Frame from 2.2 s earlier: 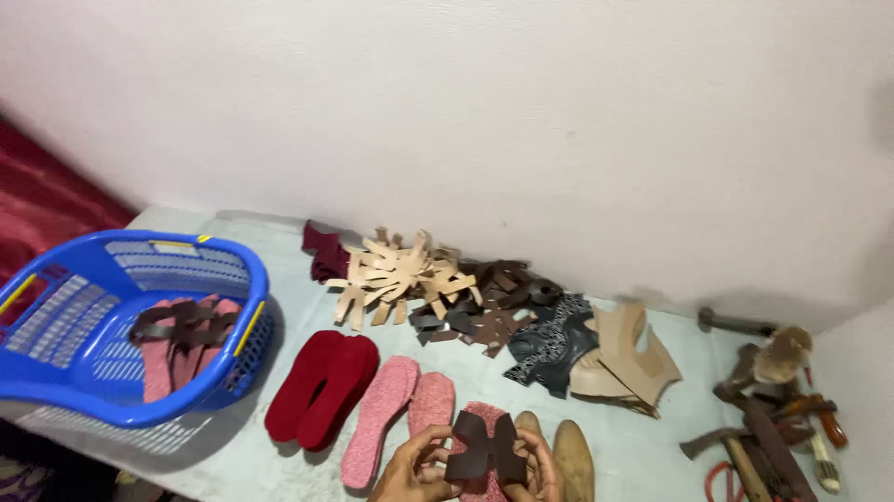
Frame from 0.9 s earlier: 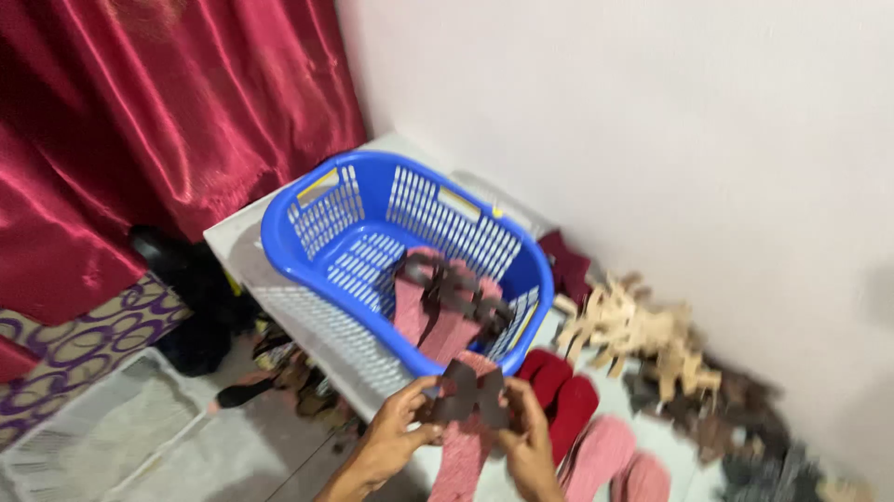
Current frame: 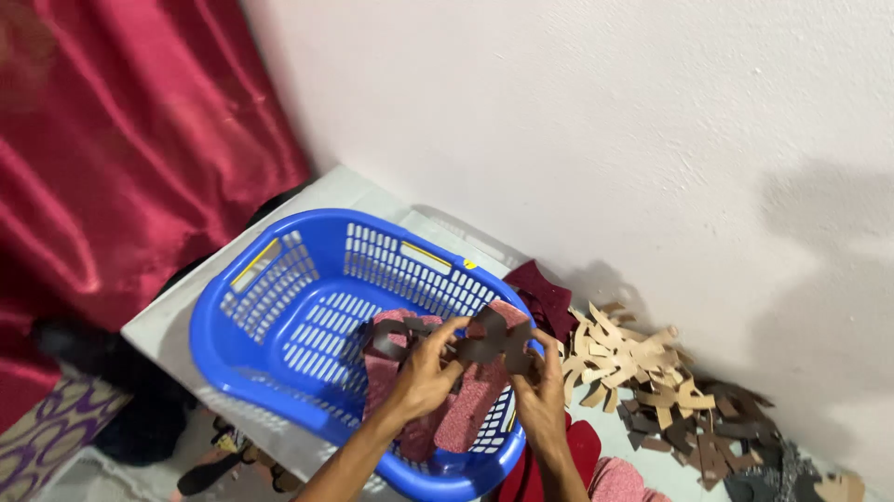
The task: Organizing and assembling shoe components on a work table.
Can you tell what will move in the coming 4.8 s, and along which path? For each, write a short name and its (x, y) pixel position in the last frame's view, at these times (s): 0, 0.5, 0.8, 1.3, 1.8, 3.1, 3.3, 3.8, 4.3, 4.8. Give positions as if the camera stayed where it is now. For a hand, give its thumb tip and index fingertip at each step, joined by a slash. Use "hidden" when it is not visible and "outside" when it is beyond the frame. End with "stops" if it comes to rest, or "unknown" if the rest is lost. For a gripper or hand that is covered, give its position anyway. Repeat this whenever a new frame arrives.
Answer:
pink sandal with brown strap: (479, 376) (448, 383) (444, 391) (454, 382) (478, 390) stops
pink speckled insole: (615, 485) (615, 485) (615, 485) (615, 485) (615, 485) outside outside outside outside outside
left hand: (462, 363)/(468, 321) (444, 369)/(444, 333) (439, 382)/(435, 344) (452, 395)/(453, 337) outside/(514, 489) outside outside outside outside outside
right hand: (511, 370)/(527, 334) (475, 362)/(489, 344) (465, 367)/(489, 346) (505, 411)/(541, 372) outside outside outside outside outside outside

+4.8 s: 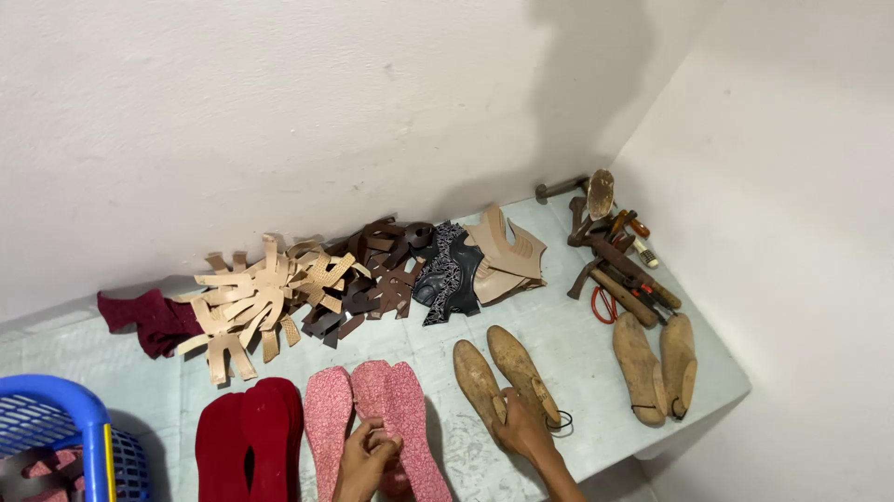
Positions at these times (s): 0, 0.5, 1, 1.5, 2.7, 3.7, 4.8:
pink speckled insole: (412, 439) (429, 433) (427, 416) (409, 394) (375, 408) (319, 341) (390, 386)
wooden shoe last: (483, 395) (476, 392) (476, 377) (439, 373) (405, 385) (360, 389) (369, 415)
left hand: (396, 440)/(389, 426) (418, 440)/(410, 429) (407, 419)/(398, 413) (409, 396)/(400, 386) (457, 423)/(386, 356) (365, 409)/(284, 376) (320, 442)/(292, 391)
right hand: (492, 421)/(503, 393) (479, 415)/(496, 368) (478, 384)/(491, 334) (458, 410)/(452, 340) (425, 428)/(416, 361) (437, 436)/(432, 384) (467, 368)/(455, 372)

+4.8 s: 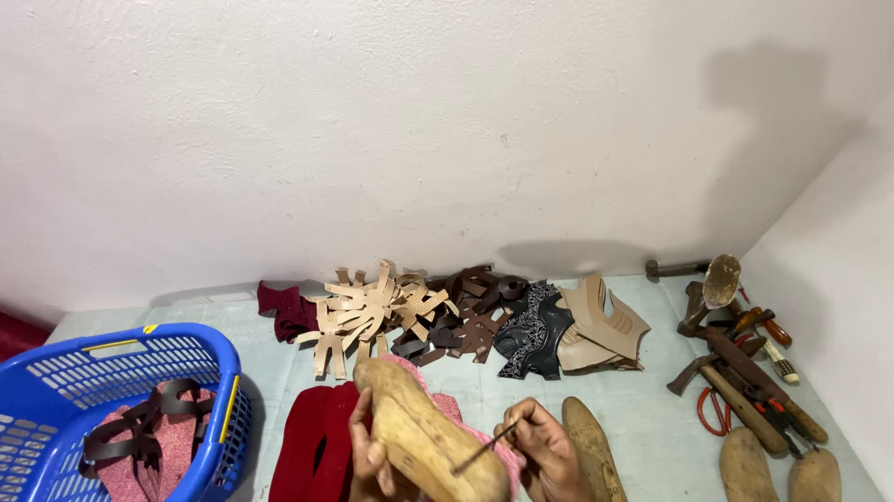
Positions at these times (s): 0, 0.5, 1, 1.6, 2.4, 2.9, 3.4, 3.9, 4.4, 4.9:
pink speckled insole: (450, 416) (455, 433) hidden hidden hidden hidden hidden (355, 428) (341, 415) hidden
wooden shoe last: (426, 436) (428, 445) (381, 469) (404, 433) (436, 396) (419, 405) (406, 434) (374, 442) (361, 435) (372, 429)
dark brown leather strap cutout: hidden hidden hidden (466, 335) (471, 311) (472, 323) (469, 362) (445, 368) (411, 375) (386, 381)
left hand: (379, 438)/(371, 391) (399, 464)/(368, 400) (377, 491)/(363, 452) (408, 467)/(381, 400) (428, 403)/(423, 381) (410, 415)/(404, 384) (395, 451)/(386, 408) (371, 464)/(352, 410) (354, 458)/(336, 401) (365, 461)/(336, 391)
right hand: (524, 422)/(512, 423) (508, 429)/(503, 429) (513, 440)/(514, 442) (481, 388)/(483, 393) (464, 335)/(477, 317) (481, 335)/(483, 325) (479, 385)/(481, 369) (452, 363)/(459, 362) (458, 337)/(476, 314) (429, 346)/(454, 309)

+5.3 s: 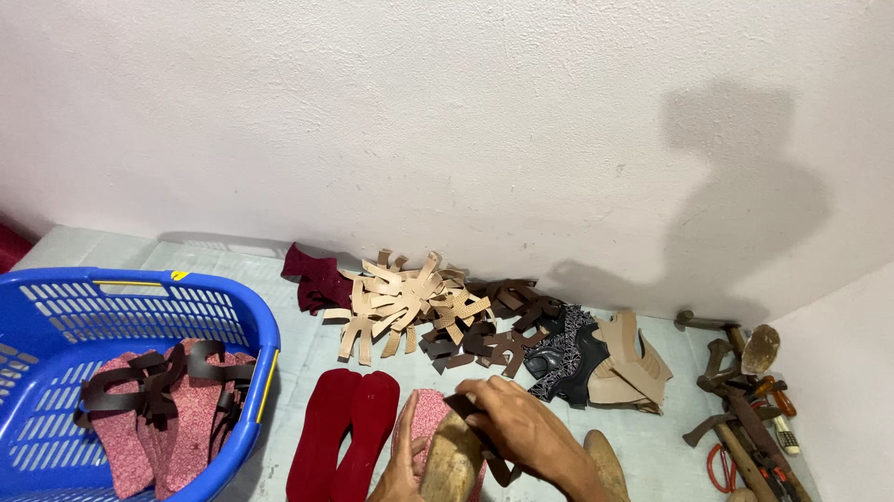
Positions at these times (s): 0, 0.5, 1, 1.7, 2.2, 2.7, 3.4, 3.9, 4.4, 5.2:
wooden shoe last: (451, 460) (453, 476) (452, 469) (455, 454) (460, 459) (466, 460) (476, 457) (482, 459) (489, 455) (494, 459)
dark brown leather strap cutout: (479, 430) (449, 415) (461, 411) (477, 426) (471, 430) (475, 432) (486, 437) (488, 449) (485, 472) (478, 479)
left hand: (458, 497)/(406, 395) (458, 482)/(397, 398) (456, 482)/(391, 392) (447, 486)/(415, 390) (455, 489)/(429, 398) (452, 483)/(422, 394) (452, 466)/(421, 394) (435, 416)/(419, 389) (457, 424)/(450, 421) (465, 423)/(465, 424)
right hand: (472, 417)/(463, 395) (450, 434)/(437, 413) (439, 426)/(444, 412) (503, 416)/(504, 424) (489, 420)/(505, 410) (496, 420)/(495, 404) (510, 424)/(507, 407) (511, 433)/(509, 409) (509, 456)/(509, 428) (516, 466)/(515, 434)

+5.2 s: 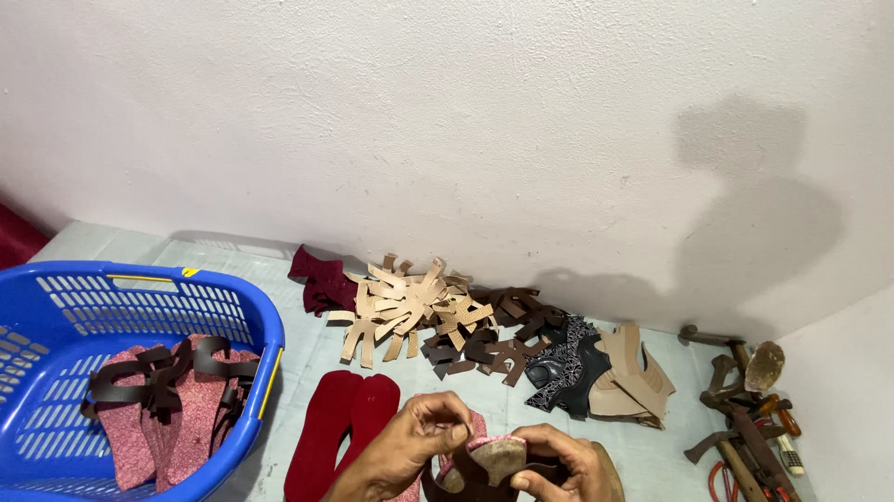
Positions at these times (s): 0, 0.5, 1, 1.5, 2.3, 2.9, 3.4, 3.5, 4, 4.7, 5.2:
pink speckled insole: (497, 441) (495, 443) (489, 430) (483, 434) (471, 434) (474, 479) hidden hidden hidden (472, 486) hidden
wooden shoe last: (492, 467) (492, 468) (487, 456) (479, 458) (470, 456) (467, 494) hidden hidden hidden outside (446, 470)
dark brown leather strap cutout: (475, 487) (475, 487) (481, 487) (480, 489) (487, 484) (507, 495) outside outside outside outside (448, 471)
left hand: (463, 429)/(464, 430) (473, 445)/(478, 430) (491, 478)/(474, 423) (485, 457)/(480, 432) (466, 461)/(463, 430) (456, 501)/(462, 468) (478, 463)/(463, 472) (440, 496)/(425, 501) outside/(484, 484) (454, 479)/(462, 469) (420, 435)/(421, 431)
right hand: (513, 474)/(513, 443) (512, 474)/(509, 445) (502, 461)/(505, 430) (498, 470)/(502, 431) (533, 458)/(533, 461) (523, 474)/(527, 469) outside outside outside/(499, 457) (504, 460)/(497, 446) (507, 468)/(512, 425)

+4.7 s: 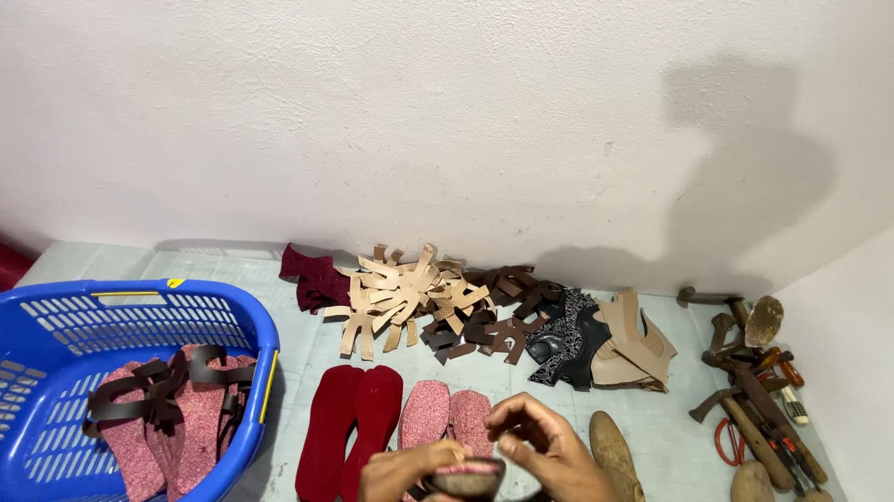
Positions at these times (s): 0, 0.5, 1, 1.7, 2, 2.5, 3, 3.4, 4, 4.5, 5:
pink speckled insole: (468, 469) hidden hidden (397, 476) (375, 484) (396, 482) (428, 424) (466, 401) (561, 463) (555, 449) (518, 390)
wooden shoe last: (467, 485) (443, 455) (425, 453) (385, 487) (359, 482) (379, 482) (433, 458) (455, 442) (482, 477) (499, 487) (493, 434)
dark brown leather strap cutout: (496, 494) (446, 455) (426, 447) (428, 500) (441, 490) (441, 479) (442, 468) (446, 423) (449, 466) (455, 489) (428, 473)
left hand: (448, 464)/(458, 453) (414, 424)/(416, 419) (386, 411)/(392, 405) (364, 474)/(401, 451) (339, 491)/(389, 470) (355, 479)/(400, 457) (392, 459)/(414, 432) (406, 401)/(403, 393) outside/(441, 435) outside/(443, 448) (451, 500)/(438, 444)
right hand: (498, 440)/(492, 427) (504, 448)/(507, 404) (513, 442)/(506, 438) (469, 497)/(465, 495) outside outside (477, 452)/(468, 421) (451, 473)/(493, 368) outside/(466, 392) outside/(468, 405) (453, 494)/(439, 449)

